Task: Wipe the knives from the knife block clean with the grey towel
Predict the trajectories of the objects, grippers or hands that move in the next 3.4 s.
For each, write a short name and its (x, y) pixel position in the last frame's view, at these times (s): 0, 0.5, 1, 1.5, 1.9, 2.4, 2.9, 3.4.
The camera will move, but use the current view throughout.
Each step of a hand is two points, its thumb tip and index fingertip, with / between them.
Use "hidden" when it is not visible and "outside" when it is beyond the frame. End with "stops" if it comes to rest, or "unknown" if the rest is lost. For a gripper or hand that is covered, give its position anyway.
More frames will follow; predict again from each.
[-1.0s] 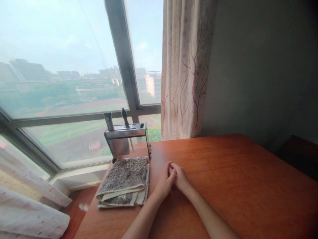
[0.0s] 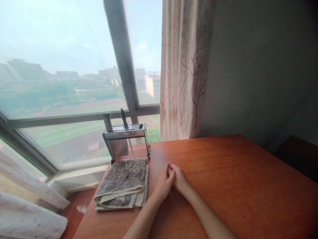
grey patterned towel: (123, 184) (123, 184) (129, 184) (149, 187) (174, 183) (189, 181) (185, 182) (167, 184)
left hand: (175, 171)/(175, 167) (170, 174)/(171, 163) (122, 181)/(128, 172) (143, 187)/(148, 175) (170, 186)/(170, 172) (187, 188)/(185, 172) (160, 172)/(159, 162) (135, 161)/(130, 155)
right hand: (167, 168)/(166, 173) (165, 171)/(166, 177) (165, 171)/(165, 176) (165, 172)/(164, 175) (182, 170)/(182, 165) (197, 168)/(196, 163) (196, 168)/(196, 164) (182, 170)/(181, 166)

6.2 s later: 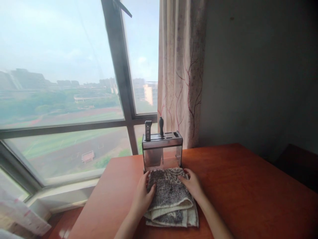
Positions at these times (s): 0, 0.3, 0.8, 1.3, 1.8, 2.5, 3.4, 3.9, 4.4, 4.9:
grey patterned towel: (170, 196) (170, 196) (169, 196) (169, 196) (169, 196) (168, 196) (166, 201) (163, 203) stops
cleaver with dark handle: (152, 147) (152, 147) (152, 147) (152, 147) (152, 147) (152, 147) (152, 148) (151, 146) (153, 128) (141, 112)
left hand: (153, 183)/(150, 172) (152, 186)/(151, 174) (152, 186)/(150, 174) (152, 186)/(151, 174) (152, 186)/(151, 174) (147, 181)/(146, 173) (152, 132)/(150, 127) (154, 126)/(152, 128) (153, 106)/(151, 111) (123, 83)/(126, 90)
right hand: (180, 176)/(182, 170) (179, 176)/(181, 171) (179, 178)/(181, 169) (179, 179)/(181, 169) (179, 178)/(181, 169) (180, 177)/(184, 170) (176, 187)/(174, 179) (173, 187)/(170, 179) stops

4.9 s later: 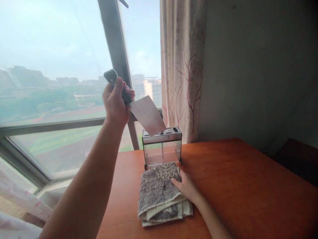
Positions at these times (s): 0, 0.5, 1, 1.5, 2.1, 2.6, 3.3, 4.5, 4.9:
grey patterned towel: (163, 194) (170, 186) (176, 190) (174, 192) (178, 197) (174, 195) (174, 213) (170, 217) (172, 218)
cleaver with dark handle: (140, 108) (138, 159) (155, 189) (159, 202) (159, 199) (153, 193) (149, 192) (139, 194) (147, 201)
left hand: (121, 79)/(124, 86) (111, 142)/(113, 146) (131, 162)/(131, 168) (137, 164)/(139, 167) (134, 165)/(136, 168) (131, 164)/(131, 168) (137, 162)/(135, 168) (120, 164)/(126, 168) (135, 166)/(140, 171)
right hand: (173, 179)/(171, 171) (179, 169)/(174, 170) (180, 172)/(172, 175) (179, 173)/(171, 178) (174, 186)/(168, 177) (172, 178)/(163, 180) (171, 211)/(161, 182) (160, 205)/(155, 193) (160, 203)/(155, 193)

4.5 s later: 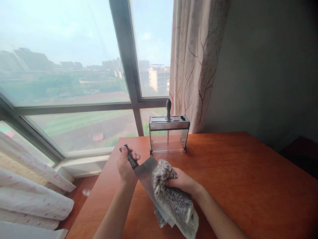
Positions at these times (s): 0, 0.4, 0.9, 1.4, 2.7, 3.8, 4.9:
grey patterned towel: (174, 197) (175, 197) (173, 198) (172, 200) (175, 202) stops
cleaver with dark handle: (144, 175) (152, 181) (147, 179) (145, 176) (143, 173) (139, 172) (151, 188)
left hand: (127, 147)/(133, 151) (142, 149)/(146, 154) (133, 149)/(138, 153) (130, 148)/(134, 152) (126, 148)/(130, 151) (120, 147)/(125, 151) (144, 150)/(148, 155)
right hand: (165, 186)/(160, 175) (164, 184)/(160, 175) (162, 186)/(158, 175) (162, 188)/(156, 179) (163, 190)/(157, 184) (160, 192)/(154, 180) (163, 184)/(156, 176)

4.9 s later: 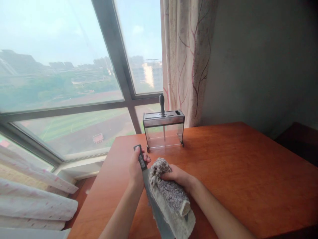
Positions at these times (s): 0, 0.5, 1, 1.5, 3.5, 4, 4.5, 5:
grey patterned towel: (170, 197) (168, 201) (170, 185) (174, 167) (187, 157) (186, 159) (185, 160) (177, 154)
cleaver with dark handle: (148, 185) (139, 174) (137, 162) (146, 156) (158, 146) (157, 147) (169, 143) (170, 144)
left hand: (140, 148)/(143, 152) (124, 145)/(129, 148) (108, 148)/(114, 151) (116, 150)/(115, 159) (137, 149)/(143, 152) (138, 149)/(143, 151) (149, 150)/(154, 151) (155, 152)/(161, 154)
right hand: (160, 180)/(153, 173) (156, 191)/(148, 177) (165, 168)/(163, 163) (176, 156)/(175, 152) (194, 146)/(182, 148) unknown

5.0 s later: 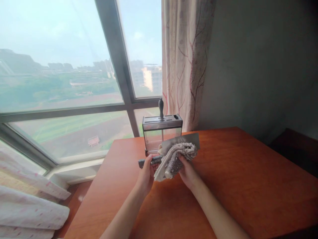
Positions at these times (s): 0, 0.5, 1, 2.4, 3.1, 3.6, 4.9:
grey patterned towel: (175, 158) (194, 149) (178, 155) (177, 158) (198, 147) (197, 148) hidden
cleaver with dark handle: (168, 147) (170, 150) (194, 142) hidden (169, 150) (164, 150) (161, 147)
left hand: (153, 156)/(159, 157) (153, 155)/(157, 163) (160, 157)/(166, 162) unknown
right hand: (179, 155)/(178, 152) (196, 148)/(193, 144) (182, 155)/(181, 151) (179, 158)/(179, 152) (201, 146)/(198, 142) (194, 148)/(198, 143) unknown

